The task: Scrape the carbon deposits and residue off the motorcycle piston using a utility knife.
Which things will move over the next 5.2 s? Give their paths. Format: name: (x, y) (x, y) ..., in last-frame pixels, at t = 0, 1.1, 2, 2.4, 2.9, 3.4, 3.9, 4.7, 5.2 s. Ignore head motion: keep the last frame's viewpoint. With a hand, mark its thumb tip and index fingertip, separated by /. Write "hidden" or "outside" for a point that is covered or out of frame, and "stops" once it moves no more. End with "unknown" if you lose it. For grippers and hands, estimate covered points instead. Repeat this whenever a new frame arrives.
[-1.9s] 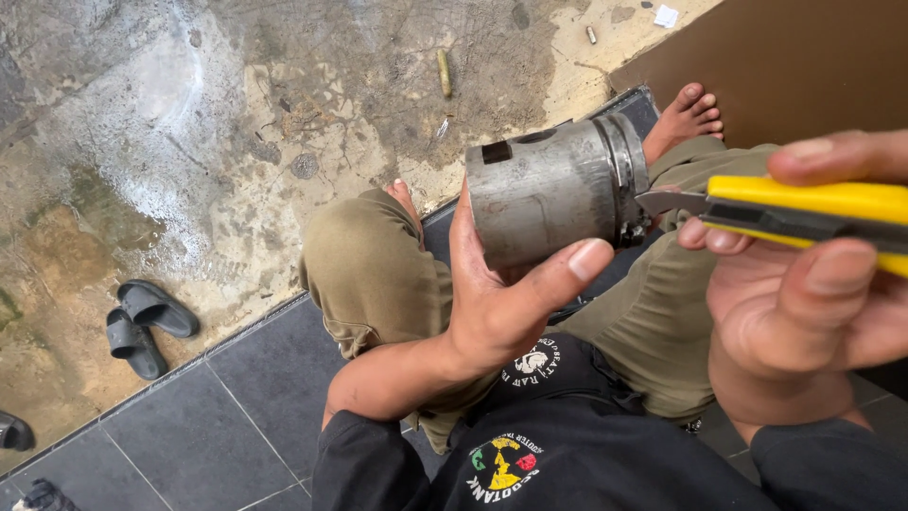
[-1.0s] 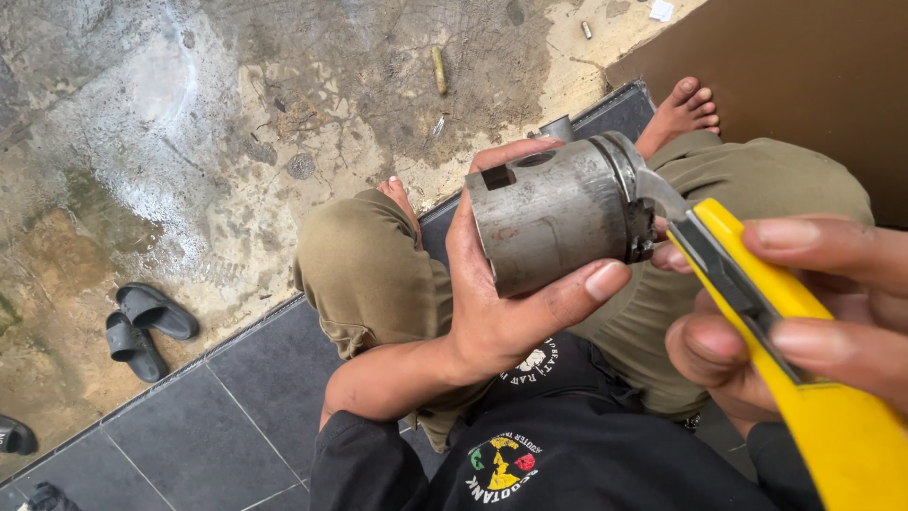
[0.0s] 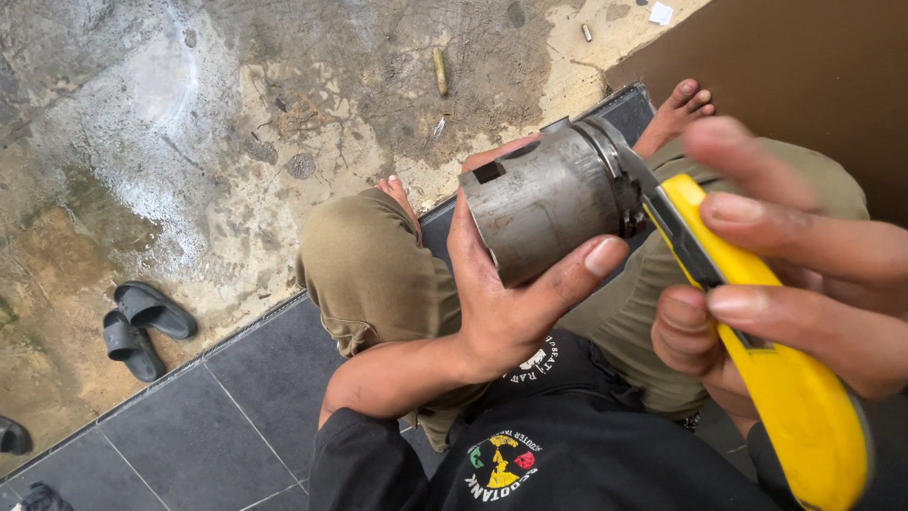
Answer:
gray metal motorcycle piston: (550, 200) (558, 212) (550, 208) (547, 209) (547, 210) (553, 212) (525, 160) (560, 168) (592, 165)
yellow and gray utility knife: (751, 325) (798, 328) (791, 341) (759, 335) (767, 331) (778, 333) (817, 305) (812, 207) (806, 193)
left hand: (607, 247)/(531, 152) (611, 260)/(595, 158) (604, 257)/(541, 165) (602, 259)/(533, 157) (602, 262)/(514, 166) (614, 258)/(570, 146) (553, 176)/(596, 185) (531, 160)/(619, 162) (530, 145)/(647, 186)
right hand: (706, 285)/(720, 241) (755, 256)/(653, 169) (760, 257)/(700, 160) (742, 275)/(692, 154) (743, 308)/(666, 164) (775, 337)/(747, 203) (803, 261)/(754, 184) (790, 203)/(876, 164) (783, 184)/(845, 137)

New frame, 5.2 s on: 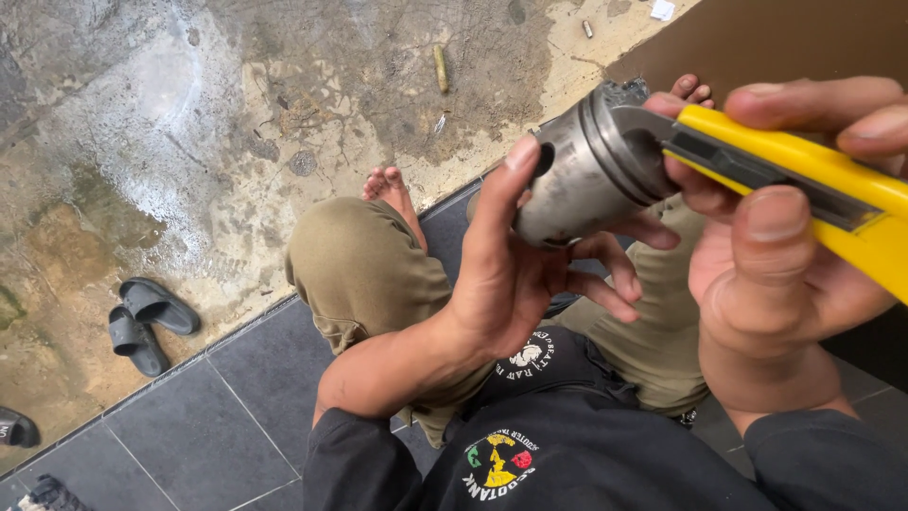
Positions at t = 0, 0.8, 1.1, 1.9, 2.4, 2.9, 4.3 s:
gray metal motorcycle piston: (593, 165) (556, 189) (554, 192) (529, 217) stops
yellow and gray utility knife: (809, 193) (791, 185) (788, 277) (762, 307) (774, 291) (760, 314) (774, 275)
left hand: (530, 145)/(649, 186) (610, 248)/(576, 147) (604, 242)/(570, 141) (577, 263)/(508, 170) (584, 266)/(511, 162) (580, 260)/(520, 164) (567, 250)/(535, 187)
right hand: (785, 184)/(849, 137) (783, 218)/(792, 137) (745, 291)/(793, 243) (671, 289)/(692, 263) (704, 292)/(727, 256) (662, 287)/(701, 268) (694, 261)/(686, 206)

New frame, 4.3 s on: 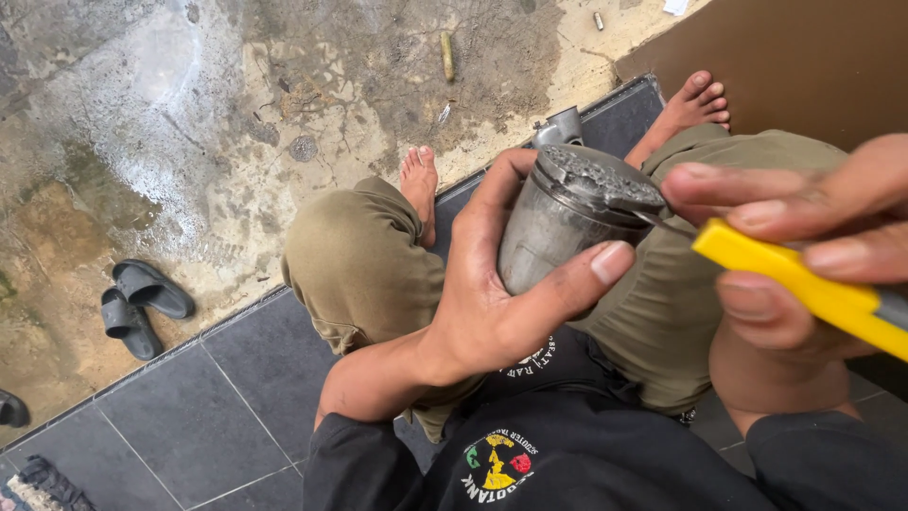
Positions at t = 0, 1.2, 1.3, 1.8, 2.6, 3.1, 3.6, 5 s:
gray metal motorcycle piston: (575, 219) (576, 219) (578, 218) (595, 231) (589, 228) (591, 226) stops
yellow and gray utility knife: (814, 284) (795, 338) (811, 293) (819, 309) (818, 319) (804, 332) (808, 319) (819, 345)
left hand: (617, 252)/(579, 184) (632, 253)/(582, 180) (632, 248)/(581, 179) (658, 270)/(576, 158) (641, 268)/(581, 152) (650, 267)/(581, 152) (652, 278)/(587, 163) (652, 261)/(563, 156)
right hand: (731, 266)/(723, 210) (759, 321)/(706, 238) (749, 298)/(716, 217) (730, 305)/(771, 245) (736, 312)/(821, 313) (743, 336)/(793, 330) (741, 310)/(786, 316) (768, 413)/(773, 293)

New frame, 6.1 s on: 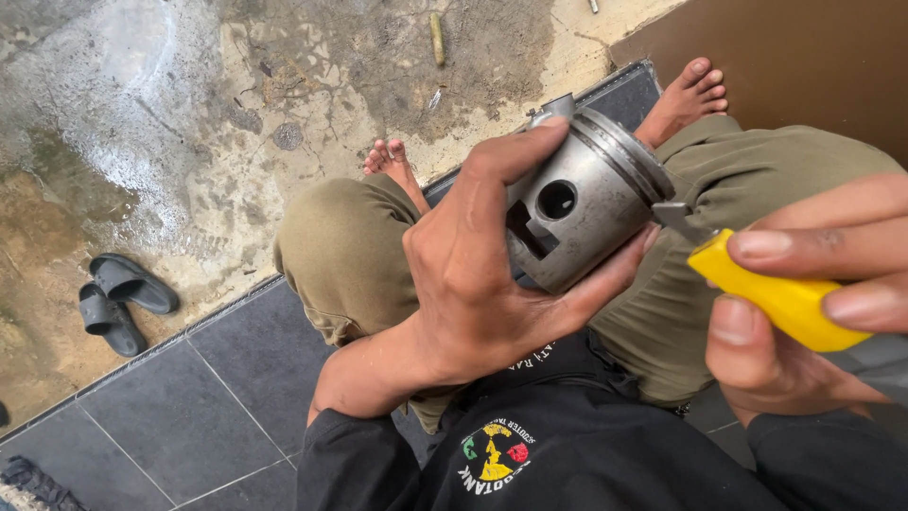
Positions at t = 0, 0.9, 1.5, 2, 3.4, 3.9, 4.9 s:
gray metal motorcycle piston: (583, 202) (590, 204) (593, 217) (625, 223) (604, 200) (552, 199) (574, 202)
yellow and gray utility knife: (812, 311) (798, 345) (801, 338) (849, 240) (860, 246) (812, 292) (814, 290)
left hand: (649, 229)/(546, 136) (644, 223)/(548, 150) (641, 234)/(545, 162) (636, 256)/(597, 179) (625, 222)/(589, 196) (619, 223)/(497, 159) (634, 222)/(527, 163)
right hand: (740, 275)/(805, 270) (709, 296)/(723, 313) (718, 307)/(731, 288) (806, 220)/(803, 222) (860, 256)/(811, 214) (753, 261)/(805, 285) (737, 249)/(754, 281)

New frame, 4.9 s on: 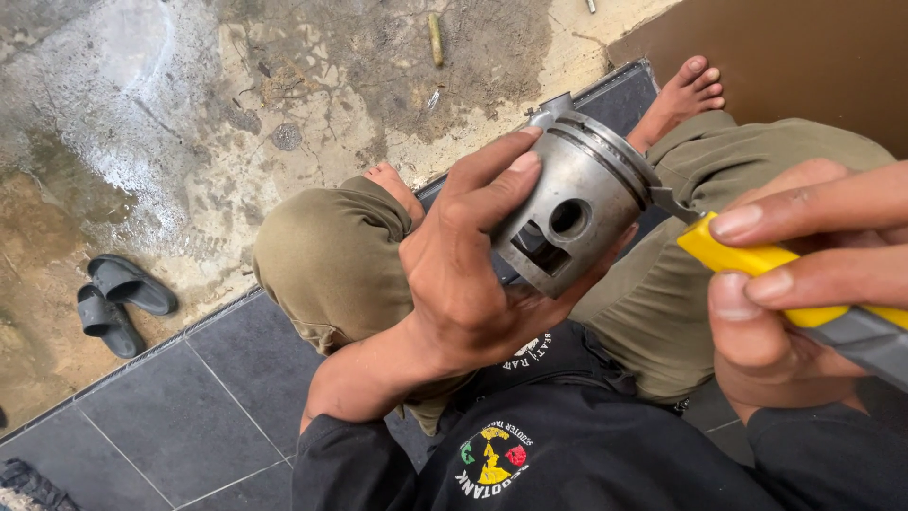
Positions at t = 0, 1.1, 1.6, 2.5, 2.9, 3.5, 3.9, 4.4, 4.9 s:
gray metal motorcycle piston: (572, 206) (616, 197) (605, 194) (583, 201) (600, 196) (592, 173) (582, 162) (590, 171) (599, 181)
yellow and gray utility knife: (809, 292) (828, 271) (860, 197) (837, 221) (824, 323) (783, 350) (792, 313) (786, 320) (832, 284)
left hand: (630, 226)/(524, 168) (617, 212)/(637, 208) (605, 215)/(587, 177) (514, 110)/(604, 151) (538, 123)/(603, 165) (526, 128)/(575, 152) (516, 110)/(562, 142) (531, 111)/(570, 146) (555, 144)/(615, 141)
right hand: (733, 251)/(750, 283) (800, 262)/(836, 277) (884, 237)/(856, 165) (906, 271)/(871, 178) (789, 333)/(759, 283) (711, 294)/(718, 243) (683, 294)/(678, 256) (678, 269)/(697, 241) (858, 280)/(836, 199)

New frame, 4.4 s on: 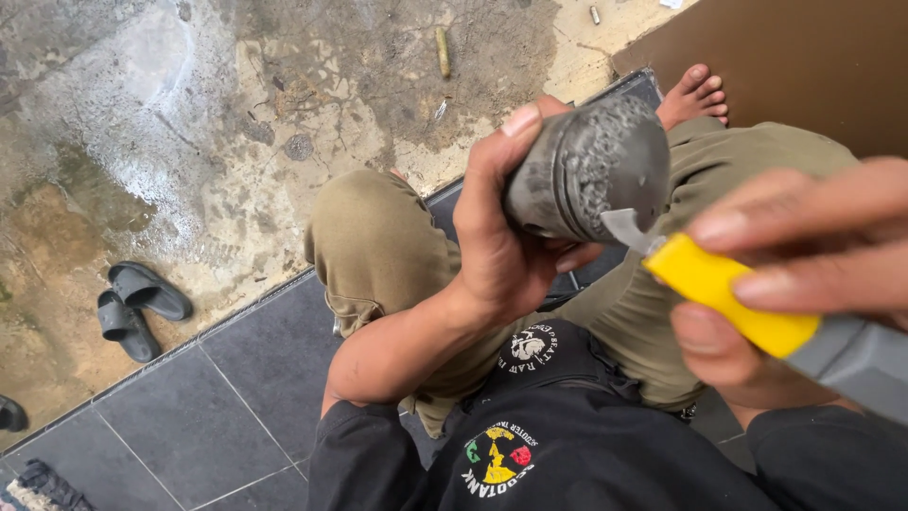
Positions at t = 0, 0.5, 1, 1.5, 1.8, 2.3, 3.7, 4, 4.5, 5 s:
gray metal motorcycle piston: (586, 175) (594, 183) (570, 189) (579, 201) (588, 224) (589, 224) (586, 195) (589, 199) (594, 205) (596, 206)
yellow and gray utility knife: (786, 321) (831, 285) (806, 315) (816, 287) (821, 281) (818, 296) (792, 318) (798, 315) (804, 315) (829, 269)
left hand: (529, 117)/(567, 151) (550, 148)/(609, 145) (536, 161)/(567, 131) (551, 166)/(580, 140) (558, 178)/(590, 155) (558, 172)/(587, 164) (537, 123)/(603, 137) (543, 121)/(605, 146) (553, 127)/(614, 157) (554, 130)/(603, 147)
right hand: (679, 271)/(697, 243) (857, 280)/(833, 201) (737, 316)/(739, 264) (778, 309)/(751, 247) (816, 313)/(807, 250) (822, 307)/(828, 263) (723, 317)/(762, 297) (727, 326)/(766, 294) (736, 323)/(771, 291) (851, 328)/(807, 244)

